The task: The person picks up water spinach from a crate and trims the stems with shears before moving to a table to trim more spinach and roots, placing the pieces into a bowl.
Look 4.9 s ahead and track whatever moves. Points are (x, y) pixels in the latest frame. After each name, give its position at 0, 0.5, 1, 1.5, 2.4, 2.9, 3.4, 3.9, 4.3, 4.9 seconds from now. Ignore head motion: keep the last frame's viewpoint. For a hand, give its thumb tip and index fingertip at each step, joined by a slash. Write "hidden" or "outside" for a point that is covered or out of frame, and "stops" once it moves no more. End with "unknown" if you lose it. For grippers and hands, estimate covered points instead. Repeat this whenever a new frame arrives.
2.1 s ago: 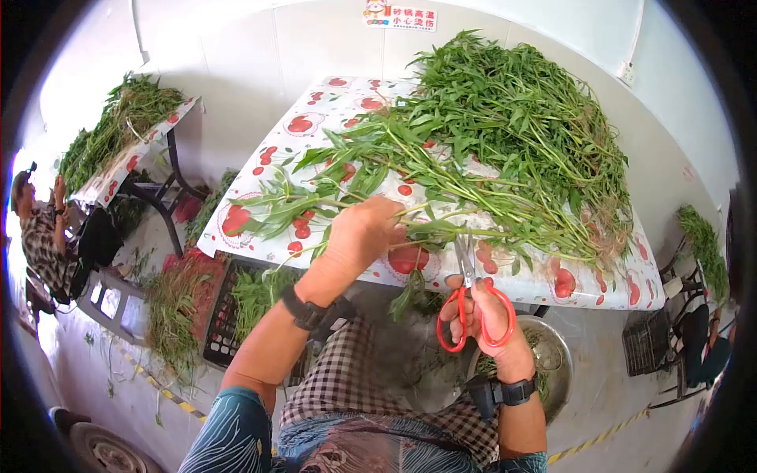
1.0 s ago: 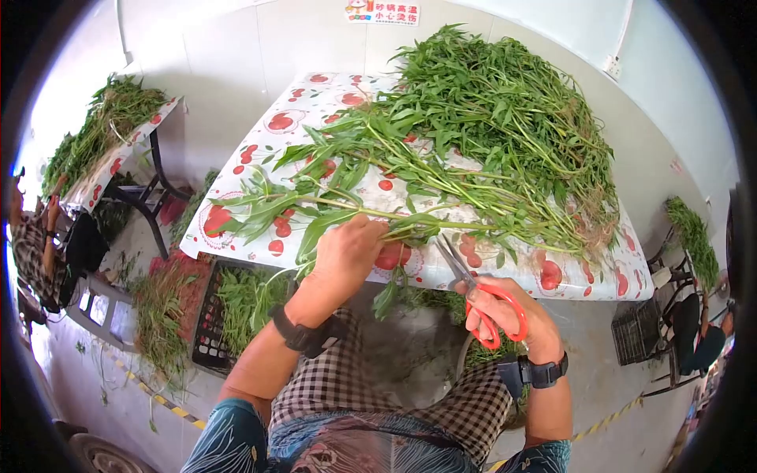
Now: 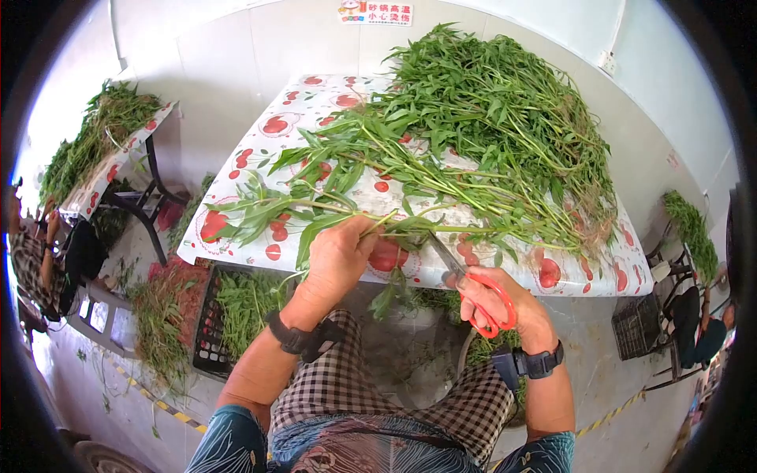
red-handled scissors: (471, 285) (469, 285) (466, 283) (467, 285) (459, 288) (458, 295) (450, 293) (452, 291) (473, 310) (502, 240)
bunch of leafy water spinach tops: (310, 220) (310, 219) (310, 219) (303, 214) (304, 214) (284, 216) (283, 220) (285, 220) (281, 225) (297, 227)
water spinach stem with side shoot: (428, 227) (428, 227) (428, 227) (428, 227) (438, 233) (423, 234) (423, 236) (426, 237) (438, 246) (456, 245)
left hand: (377, 235)/(373, 230) (375, 230)/(368, 231) (373, 235)/(371, 230) (366, 231)/(365, 230) (363, 214)/(358, 210) (353, 207)/(347, 206) (355, 207)/(349, 206) (359, 211)/(351, 207) (349, 203)/(342, 202) (372, 231)/(363, 225)
right hand: (462, 281)/(469, 302) (461, 282)/(468, 304) (457, 278)/(465, 301) (460, 281)/(462, 299) (468, 268)/(438, 286) (463, 284)/(440, 299) (446, 283)/(433, 299) (444, 281)/(435, 297) (463, 290)/(462, 296) (505, 257)/(508, 224)

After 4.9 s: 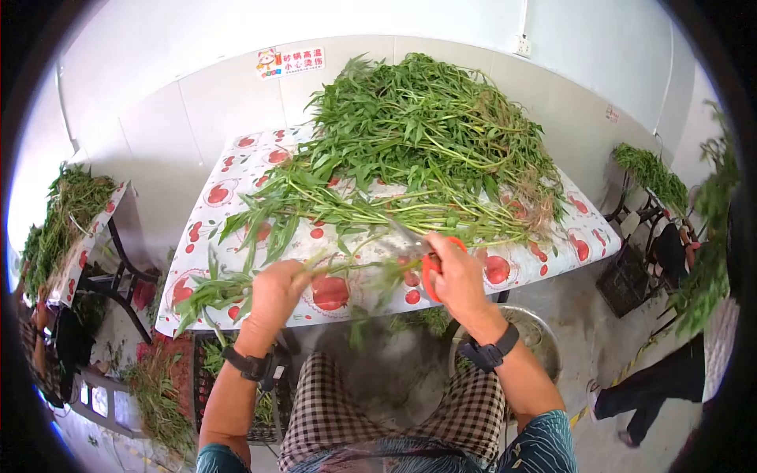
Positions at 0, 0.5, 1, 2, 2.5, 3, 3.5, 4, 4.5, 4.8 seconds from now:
red-handled scissors: (428, 254) (362, 353) (455, 281) (406, 335) (399, 337) (430, 288) (427, 248) stops
bunch of leafy water spinach tops: (246, 287) (357, 292) (352, 318) (347, 377) (344, 382) (223, 372) (209, 379) (205, 370) (214, 369) (226, 367)
water spinach stem with side shoot: (390, 270) hidden hidden (348, 275) stops
left hand: (310, 277)/(302, 273) (352, 244)/(362, 253) (370, 296)/(377, 301) (381, 353)/(386, 358) (382, 372)/(378, 363) (206, 342)/(214, 341) (196, 379)/(199, 375) (190, 383)/(186, 378) (207, 391)/(209, 385) (227, 403)/(233, 400)
right hand: (437, 268)/(429, 239) (370, 359)/(357, 339) (434, 288)/(444, 260) (398, 349)/(401, 315) (386, 352)/(387, 323) (413, 292)/(420, 266) (414, 248)/(411, 235) (418, 246)/(414, 232) stops

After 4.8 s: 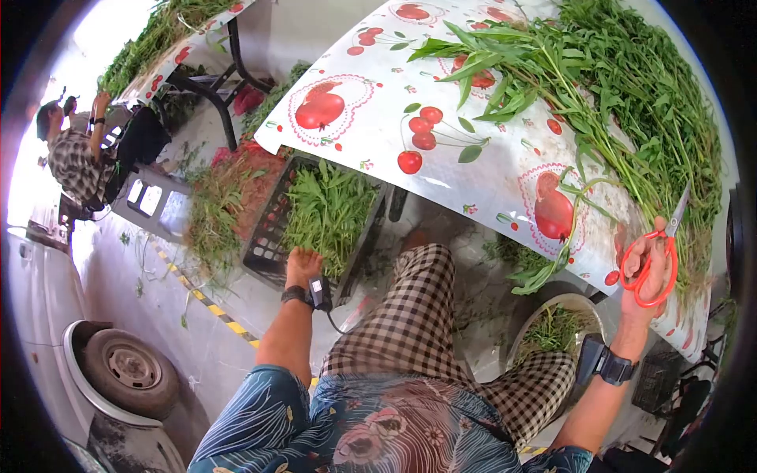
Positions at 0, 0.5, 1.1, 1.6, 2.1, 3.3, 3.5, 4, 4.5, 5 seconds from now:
red-handled scissors: (659, 248) (662, 253) (670, 271) (683, 283) (649, 213) (661, 239) (657, 254) (655, 244) stops
water spinach stem with side shoot: (577, 207) (577, 207) (577, 200) (554, 163) hidden hidden hidden hidden hidden hidden
long water spinach stalk: hidden hidden hidden hidden hidden (665, 221) (645, 230) (631, 221) (639, 232) (628, 216)
left hand: (296, 246)/(305, 246) (292, 207)/(304, 209) (588, 274)/(600, 268) (572, 190)/(585, 178) (616, 253)/(619, 248) (647, 217)/(646, 213) (631, 167)/(638, 170) (595, 164)/(592, 155) (641, 216)/(632, 204) (601, 171)/(597, 156)
right hand: (660, 241)/(656, 217) (660, 242)/(658, 218) (666, 265)/(663, 247) (679, 287)/(690, 274) (654, 224)/(658, 219) (663, 248)/(670, 227) (657, 265)/(664, 241) (649, 258)/(660, 239) (641, 266)/(658, 238) (640, 264)/(657, 236)

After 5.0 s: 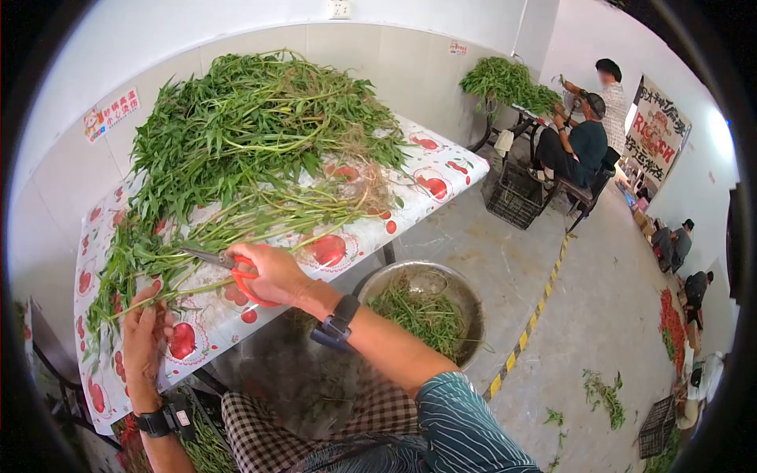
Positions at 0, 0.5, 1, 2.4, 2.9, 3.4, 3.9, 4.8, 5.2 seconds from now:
red-handled scissors: (233, 267) (234, 268) (233, 268) (381, 276) (380, 265) (381, 257) (379, 257) (256, 347) (237, 348)
long water spinach stalk: (195, 290) (198, 291) (197, 293) (196, 270) (200, 270) (209, 270) (201, 282) (157, 314) (153, 316)
left hand: (152, 305)/(157, 289) (160, 304)/(168, 293) (160, 303)/(168, 293) (149, 286)/(158, 275) (146, 291)/(155, 280) (148, 290)/(159, 283) (156, 297)/(162, 290) (168, 308)/(170, 302) (164, 308)/(163, 302)
right hand: (232, 294)/(234, 255) (232, 296)/(234, 257) (233, 293)/(234, 258) (382, 262)/(362, 269) (378, 252)/(364, 270) (377, 247)/(366, 262) (373, 246)/(363, 261) (242, 349)/(248, 347) (217, 346)/(231, 349)

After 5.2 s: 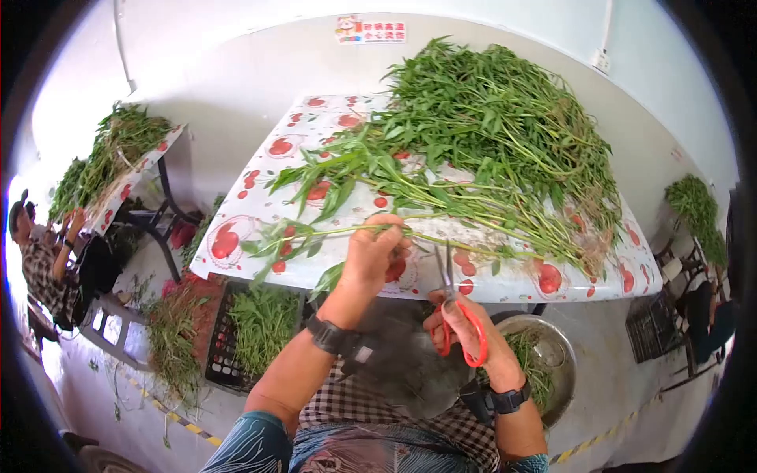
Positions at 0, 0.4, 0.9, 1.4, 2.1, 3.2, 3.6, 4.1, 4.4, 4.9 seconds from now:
red-handled scissors: (454, 310) (457, 301) (456, 302) (451, 322) (448, 302) (452, 301) (500, 320) (512, 253) (505, 260) (554, 317)
long water spinach stalk: (378, 228) (401, 232) (389, 229) (366, 236) (370, 239) (381, 240) (379, 229) (434, 253) (440, 256) (441, 250)
cut water spinach stem with root: hidden hidden hidden hidden hidden hidden (514, 259) (508, 255) (500, 267) (508, 264)
left hand: (398, 230)/(400, 224) (398, 230)/(399, 222) (368, 218)/(383, 219) (383, 237)/(390, 236) (370, 237)/(381, 233) (370, 237)/(379, 236) (399, 239)/(410, 241) (460, 264)/(470, 267) (465, 271)/(475, 270) (459, 252)/(468, 251)
right hand: (452, 299)/(434, 304) (455, 292)/(437, 297) (457, 292)/(435, 306) (458, 311)/(433, 316) (453, 290)/(431, 312) (454, 288)/(430, 305) (502, 312)/(483, 312) (517, 255)/(517, 235) (515, 273)/(510, 245) (541, 314)/(543, 298)

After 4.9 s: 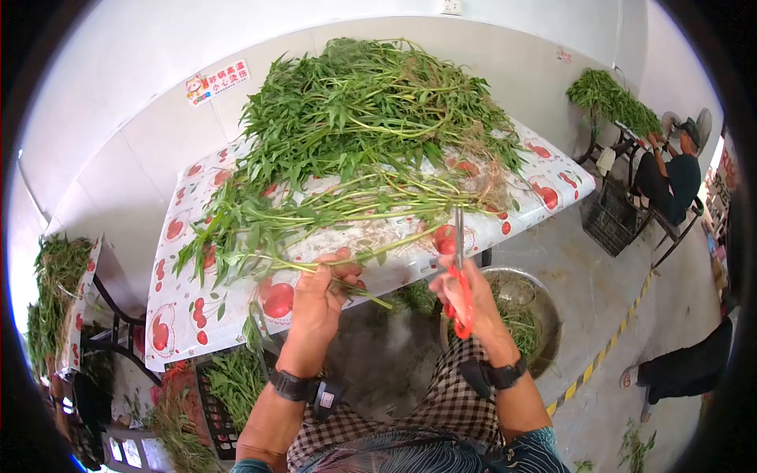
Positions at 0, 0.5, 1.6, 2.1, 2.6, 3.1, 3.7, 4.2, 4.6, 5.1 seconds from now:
red-handled scissors: (459, 278) (460, 295) (460, 318) (501, 319) (500, 271) (416, 206) (441, 136) (368, 249) (475, 218) (475, 264)
long water spinach stalk: (307, 268) (318, 268) (341, 247) (381, 245) (250, 262) (256, 260) (285, 241) (285, 247) (274, 254) (276, 254)
cut water spinach stem with root: (378, 251) (394, 262) (411, 269) (452, 268) (291, 299) (305, 301) (321, 288) (327, 293) (336, 286) (340, 289)
leafy water spinach stalk: hidden hidden hidden hidden hidden (342, 203) (338, 119) (288, 223) (327, 222) (348, 221)
left hand: (324, 263)/(336, 256) (331, 267)/(344, 261) (373, 258)/(384, 254) (408, 257)/(417, 254) (252, 251)/(261, 257) (265, 249)/(283, 260) (303, 239)/(321, 247) (301, 238)/(308, 233) (285, 237)/(292, 235) (285, 240)/(293, 236)
right hand: (439, 282)/(441, 263) (452, 288)/(443, 283) (461, 307)/(441, 309) (502, 303)/(486, 307) (486, 266)/(491, 252) (414, 201)/(413, 186) (418, 145)/(417, 127) (370, 247)/(347, 220) (452, 216)/(453, 195) (461, 261)/(455, 253)

